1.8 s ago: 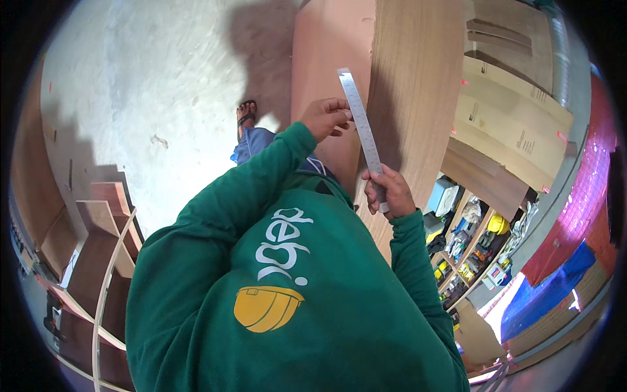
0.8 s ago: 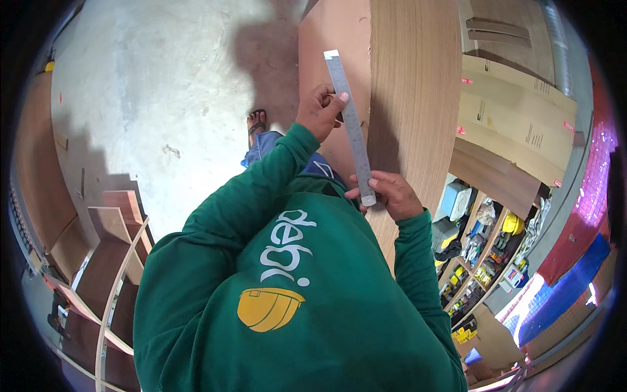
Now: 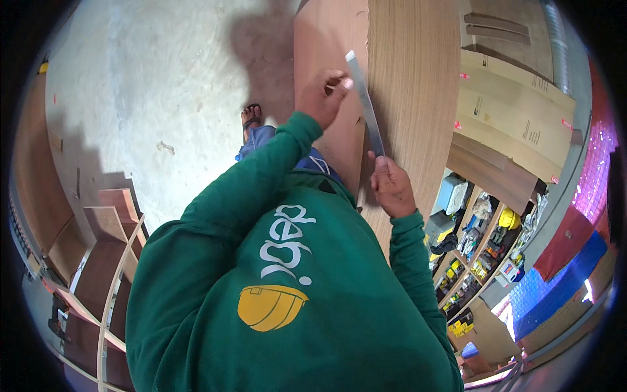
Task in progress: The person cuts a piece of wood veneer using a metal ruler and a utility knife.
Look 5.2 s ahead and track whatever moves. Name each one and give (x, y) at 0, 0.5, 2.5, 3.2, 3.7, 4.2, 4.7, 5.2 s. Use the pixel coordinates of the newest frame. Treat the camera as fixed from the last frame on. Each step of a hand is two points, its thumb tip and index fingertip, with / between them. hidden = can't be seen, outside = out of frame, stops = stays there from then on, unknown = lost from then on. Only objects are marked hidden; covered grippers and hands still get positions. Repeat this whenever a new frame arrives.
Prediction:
long flat metal ruler-like blade: (368, 113) (374, 128) (368, 131) (364, 123) (363, 134) (354, 129) (386, 146) (410, 176)
left hand: (352, 87)/(341, 76) (354, 104)/(379, 65) (345, 99)/(394, 94) (349, 87)/(393, 94) (346, 93)/(386, 91) (339, 93)/(384, 94) (345, 81)/(388, 72) (351, 126)/(349, 115)
right hand: (377, 161)/(369, 159) (390, 165)/(392, 166) (379, 163)/(384, 164) (369, 148)/(374, 154) (368, 161)/(374, 169) (360, 160)/(364, 165) (406, 189)/(408, 200) (389, 201)/(379, 209)

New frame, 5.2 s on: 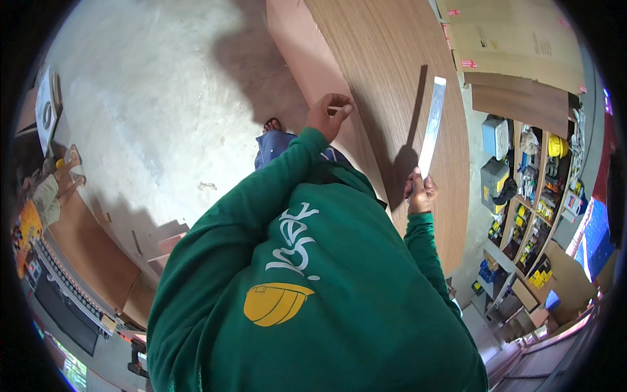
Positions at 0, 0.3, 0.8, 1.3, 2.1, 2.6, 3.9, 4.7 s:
long flat metal ruler-like blade: (430, 134) (424, 140) (390, 109) (369, 105) (371, 106) (372, 106) (376, 109) (371, 118)
left hand: (350, 107)/(346, 98) (353, 97)/(349, 101) (340, 97)/(334, 97) (344, 79)/(368, 54) (327, 83)/(347, 54) (348, 71)/(379, 63) (342, 90)/(389, 74) (344, 83)/(377, 74)
right hand: (418, 168)/(411, 178) (410, 177)/(405, 187) (414, 158)/(411, 154) (392, 132)/(397, 131) (384, 143)/(397, 151) (392, 133)/(399, 138) (398, 142)/(402, 135) (381, 138)/(387, 141)

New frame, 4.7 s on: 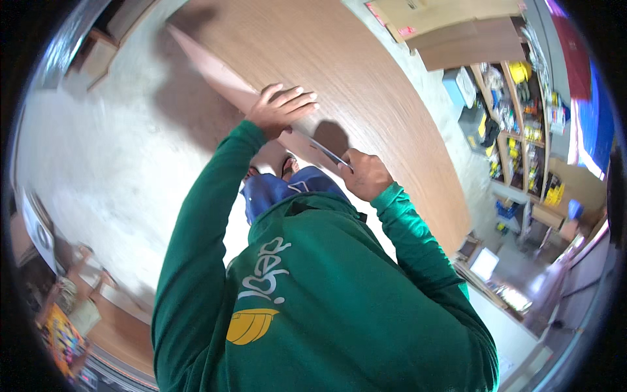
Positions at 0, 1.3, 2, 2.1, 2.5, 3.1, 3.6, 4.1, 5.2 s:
long flat metal ruler-like blade: (326, 151) (320, 160) (307, 154) (306, 149) (311, 152) (320, 151) (308, 155) (282, 173) (159, 101)
left hand: (289, 126)/(314, 105) (278, 130)/(324, 109) (280, 136)/(327, 112) (279, 135)/(327, 111) (282, 138)/(333, 124) (288, 137)/(333, 123) (283, 142)/(323, 141) (295, 99)/(325, 103) unknown
right hand: (342, 166)/(350, 164) (349, 163)/(335, 172) (366, 182)/(344, 172) (368, 185)/(346, 176) (379, 188)/(359, 180) (376, 188)/(354, 178) (364, 194)/(346, 180) (317, 195)/(307, 194) (118, 83)/(130, 81)

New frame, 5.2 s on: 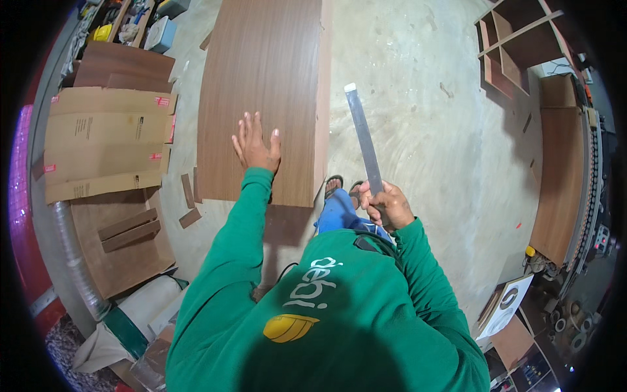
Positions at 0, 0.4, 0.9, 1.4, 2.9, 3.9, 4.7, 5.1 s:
long flat metal ruler-like blade: (365, 142) (353, 144) (321, 156) (295, 127) (288, 168) (316, 40) (314, 49) (316, 53)
right hand: (372, 198)/(364, 189) (354, 183)/(342, 187) (310, 186)/(309, 185) (282, 150)/(285, 147) (254, 174)/(258, 170) (304, 58)/(309, 61) (303, 66)/(308, 67) (308, 71)/(313, 74)

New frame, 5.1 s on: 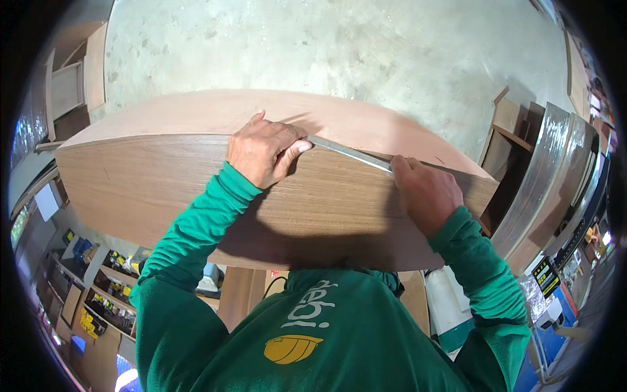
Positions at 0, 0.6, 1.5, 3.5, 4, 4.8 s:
left hand: (308, 148)/(302, 132) (311, 150)/(304, 131) (307, 150)/(298, 133) (326, 166)/(312, 130) (327, 171)/(316, 132) (335, 168)/(326, 133)
right hand: (405, 178)/(406, 171) (405, 173)/(405, 164) (399, 182)/(402, 179) (391, 182)/(393, 178) (397, 189)/(402, 185) (399, 193)/(402, 189)

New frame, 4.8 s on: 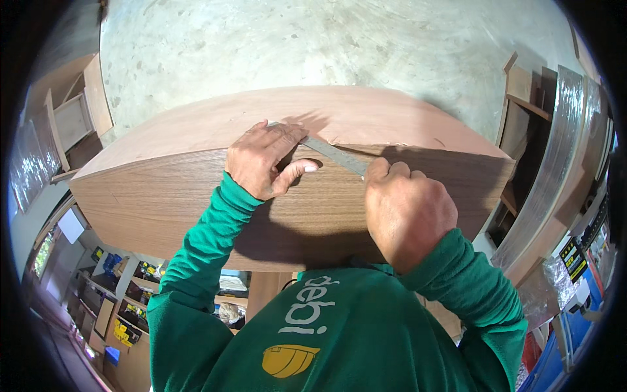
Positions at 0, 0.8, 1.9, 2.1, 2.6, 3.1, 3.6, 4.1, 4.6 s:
long flat metal ruler-like blade: (339, 157) (402, 96) (454, 131) (455, 131) (455, 130) (450, 130) (493, 145) (491, 147) (499, 151)
left hand: (315, 168)/(302, 132) (318, 146)/(306, 108) (398, 154)/(394, 132) (430, 152)/(436, 135) (421, 144)/(429, 136) (421, 134)/(415, 131) (431, 131)/(421, 124) (475, 161)/(480, 148) (441, 160)/(453, 139)
right hand: (386, 189)/(389, 184) (448, 152)/(453, 151) (451, 178)/(462, 177) (451, 179)/(461, 178) (451, 179)/(461, 179) (447, 179)/(459, 178) (468, 187)/(471, 184) stops

